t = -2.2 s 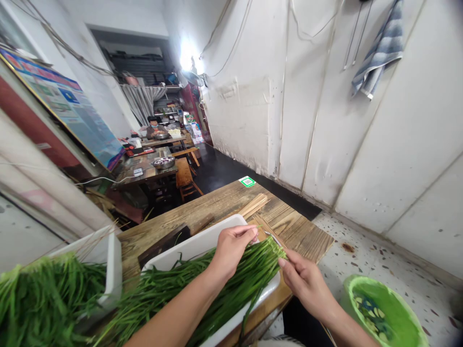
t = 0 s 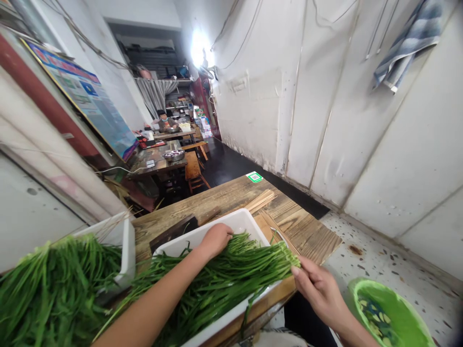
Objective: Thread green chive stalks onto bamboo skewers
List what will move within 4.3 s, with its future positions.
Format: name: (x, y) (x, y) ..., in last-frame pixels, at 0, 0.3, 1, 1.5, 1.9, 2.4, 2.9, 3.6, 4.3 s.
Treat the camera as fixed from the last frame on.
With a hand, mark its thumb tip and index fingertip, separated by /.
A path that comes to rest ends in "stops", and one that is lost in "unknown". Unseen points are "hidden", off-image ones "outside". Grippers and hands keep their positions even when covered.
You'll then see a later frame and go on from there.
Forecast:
left hand: (233, 235)/(237, 235) (242, 237)/(245, 237) (229, 236)/(230, 240) (225, 240)/(229, 244) (234, 232)/(235, 235) (266, 229)/(268, 228) (265, 230)/(266, 225) stops
right hand: (292, 269)/(282, 267) (291, 268)/(280, 263) (291, 269)/(280, 262) (293, 269)/(281, 263) (291, 266)/(281, 263) (287, 262)/(277, 257) (288, 262)/(278, 258) (288, 260)/(281, 265) (287, 261)/(279, 266)

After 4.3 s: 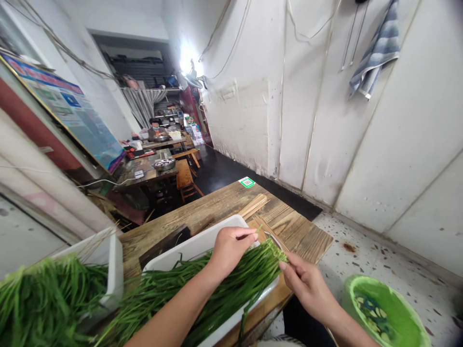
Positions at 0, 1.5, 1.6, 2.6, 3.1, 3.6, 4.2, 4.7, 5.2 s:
left hand: (257, 235)/(258, 230) (231, 246)/(230, 247) (229, 241)/(231, 243) (258, 233)/(263, 236) (260, 233)/(262, 237) (259, 235)/(261, 236) (261, 245)/(261, 257) (261, 242)/(264, 246) (261, 246)/(267, 251)
right hand: (279, 264)/(272, 270) (286, 273)/(277, 270) (285, 273)/(277, 270) (278, 266)/(273, 271) (279, 266)/(275, 272) (280, 266)/(278, 276) (279, 266)/(278, 278) (280, 267)/(275, 274) (281, 270)/(279, 279)

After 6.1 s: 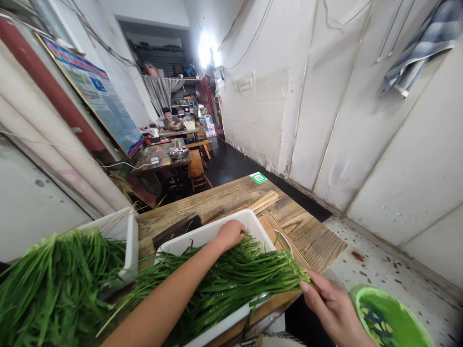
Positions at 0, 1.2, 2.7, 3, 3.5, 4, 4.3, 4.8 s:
bamboo skewer full of green chives: (266, 274) (261, 269) (262, 269) (261, 268) (260, 270) (258, 268) (255, 266) (256, 217)
left hand: (246, 235)/(249, 237) (273, 233)/(274, 228) (272, 233)/(276, 229) (272, 234)/(274, 230) (274, 241)/(279, 236) (271, 235)/(266, 248) (271, 235)/(262, 246) (246, 279)/(258, 264)
right hand: (302, 286)/(289, 277) (296, 265)/(294, 277) (297, 268)/(293, 277) (297, 270)/(292, 277) (293, 269)/(285, 271) (300, 271)/(291, 278) (295, 264)/(290, 276) (299, 191)/(290, 196)

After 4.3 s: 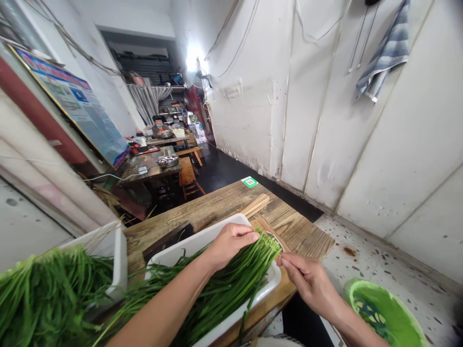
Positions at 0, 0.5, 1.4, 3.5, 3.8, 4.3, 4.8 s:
bamboo skewer full of green chives: (247, 268) (245, 220) (128, 176) (16, 316) stops
left hand: (260, 236)/(252, 247) (238, 281)/(250, 266) (166, 223)/(161, 179) (127, 306)/(140, 279) (222, 275)/(223, 249) (207, 320)/(218, 253) (206, 317)/(221, 251)
right hand: (283, 261)/(280, 274) (282, 193)/(276, 198) (223, 120)/(224, 131) unknown

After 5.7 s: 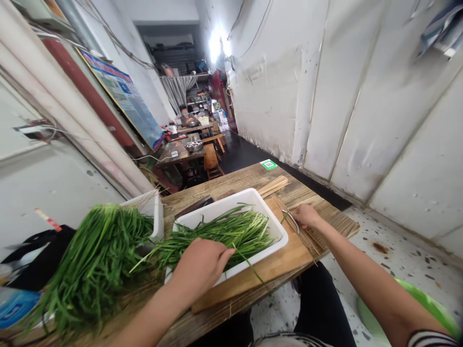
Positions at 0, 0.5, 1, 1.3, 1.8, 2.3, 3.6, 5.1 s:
thin bamboo skewer: (302, 227) (298, 216) (293, 221) (270, 243) (253, 220) (250, 202) (271, 243) (265, 239)
long single chive stalk: (250, 265) (240, 261) (243, 228) (244, 211) (244, 212) (239, 207) hidden hidden
left hand: (231, 248)/(227, 258) (239, 232)/(238, 240) (221, 204)/(227, 205) (241, 218)/(247, 213) (242, 221)/(250, 218) (237, 216)/(240, 217) (242, 206)/(242, 205) (241, 206)/(244, 207)
right hand: (291, 217)/(292, 215) (293, 213)/(293, 211) (282, 218)/(278, 214) (266, 244)/(260, 236) (247, 220)/(246, 227) (245, 211)/(246, 216) (262, 233)/(253, 223) (257, 229)/(248, 220)

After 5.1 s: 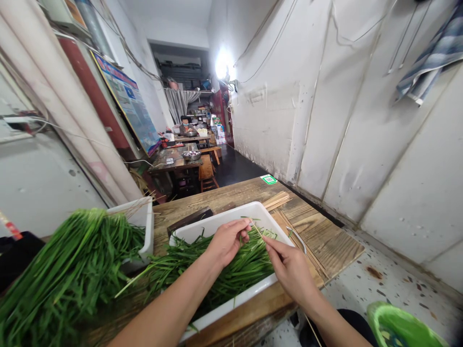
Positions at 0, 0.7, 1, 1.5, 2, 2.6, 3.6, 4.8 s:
thin bamboo skewer: (277, 258) (278, 257) (278, 257) (294, 249) (294, 263) (290, 268) (299, 263) (292, 268)
left hand: (251, 220)/(253, 222) (253, 222)/(254, 223) (255, 224)/(257, 223) (261, 231)/(265, 232) (265, 231)/(266, 234) (267, 232)/(267, 235) (267, 240)/(267, 241) (264, 228)/(267, 233)
right hand: (269, 247)/(258, 236) (269, 247)/(260, 238) (269, 244)/(260, 239) (283, 239)/(277, 232) (283, 255)/(275, 246) (281, 256)/(271, 248) (290, 255)/(285, 246) (280, 256)/(275, 251)

